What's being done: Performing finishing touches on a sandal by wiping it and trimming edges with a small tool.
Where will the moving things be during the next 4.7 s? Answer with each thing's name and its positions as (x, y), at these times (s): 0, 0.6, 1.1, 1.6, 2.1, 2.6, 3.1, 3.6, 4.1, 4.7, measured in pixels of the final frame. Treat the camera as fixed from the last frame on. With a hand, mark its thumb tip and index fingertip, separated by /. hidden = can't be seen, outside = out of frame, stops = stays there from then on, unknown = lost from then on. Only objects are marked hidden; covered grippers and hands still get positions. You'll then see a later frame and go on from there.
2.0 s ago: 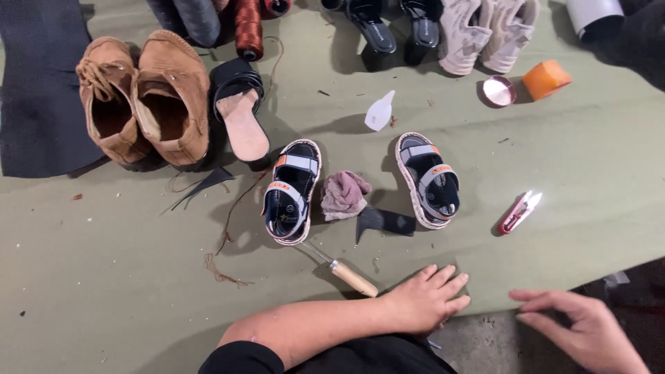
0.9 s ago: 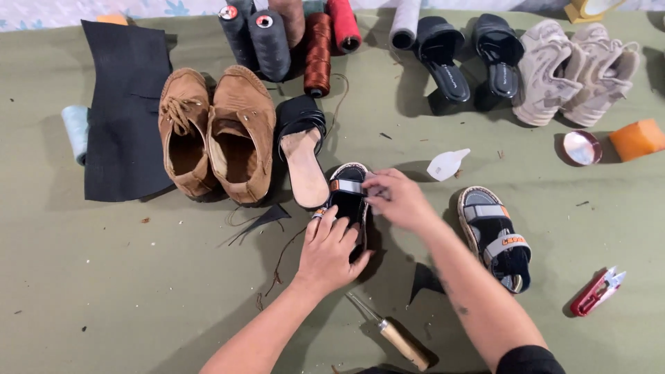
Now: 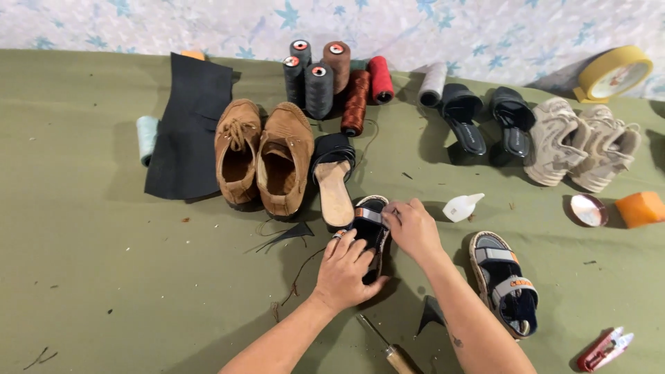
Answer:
black and grey child's sandal: (369, 235) (365, 232) (364, 240) (372, 240) (367, 237) (364, 236) (357, 246) (364, 250) (362, 247) (365, 245)
crumpled pinkish-grey cloth: (392, 216) (393, 240) (399, 234) (393, 257) (388, 247) (393, 245) (381, 253) (401, 235) (398, 236) (367, 267)
left hand: (384, 276)/(371, 252) (386, 272)/(375, 248) (371, 261)/(338, 226) (372, 277)/(372, 239) (374, 276)/(370, 235) (370, 278)/(367, 235) (351, 258)/(338, 266) (355, 259)/(342, 268) (348, 261)/(341, 263) (344, 262)/(344, 261)
right hand: (389, 217)/(387, 212) (389, 264)/(395, 230) (394, 239)/(408, 242) (393, 261)/(385, 245) (387, 256)/(376, 242) (385, 253)/(382, 240) (382, 253)/(387, 245) (403, 235)/(403, 220) (399, 240)/(405, 218) (375, 280)/(374, 254)

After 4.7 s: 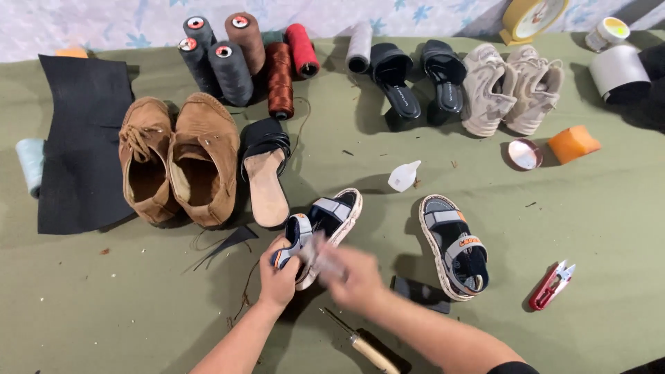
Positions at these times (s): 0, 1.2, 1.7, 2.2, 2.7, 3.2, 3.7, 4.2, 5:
black and grey child's sandal: (319, 235) (317, 228) (317, 233) (318, 229) (319, 219) (327, 232) stops
crumpled pinkish-grey cloth: (322, 260) (359, 267) (355, 273) (342, 216) (332, 216) (345, 241) (356, 252) (355, 257) (358, 246)
left hand: (296, 261)/(295, 259) (317, 255)/(298, 254) (322, 263)/(302, 247) (332, 268)/(310, 243) (319, 263)/(306, 257) (319, 255)/(302, 257) (323, 255)/(307, 253) (315, 250)/(308, 242) (315, 263)/(309, 243)
right hand: (327, 275)/(322, 249) (356, 268)/(361, 256) (349, 287)/(354, 255) (336, 218)/(343, 214) (333, 213)/(328, 218) (340, 241)/(338, 238) (347, 252)/(352, 244) (346, 254)/(350, 247) (350, 244)/(347, 238)

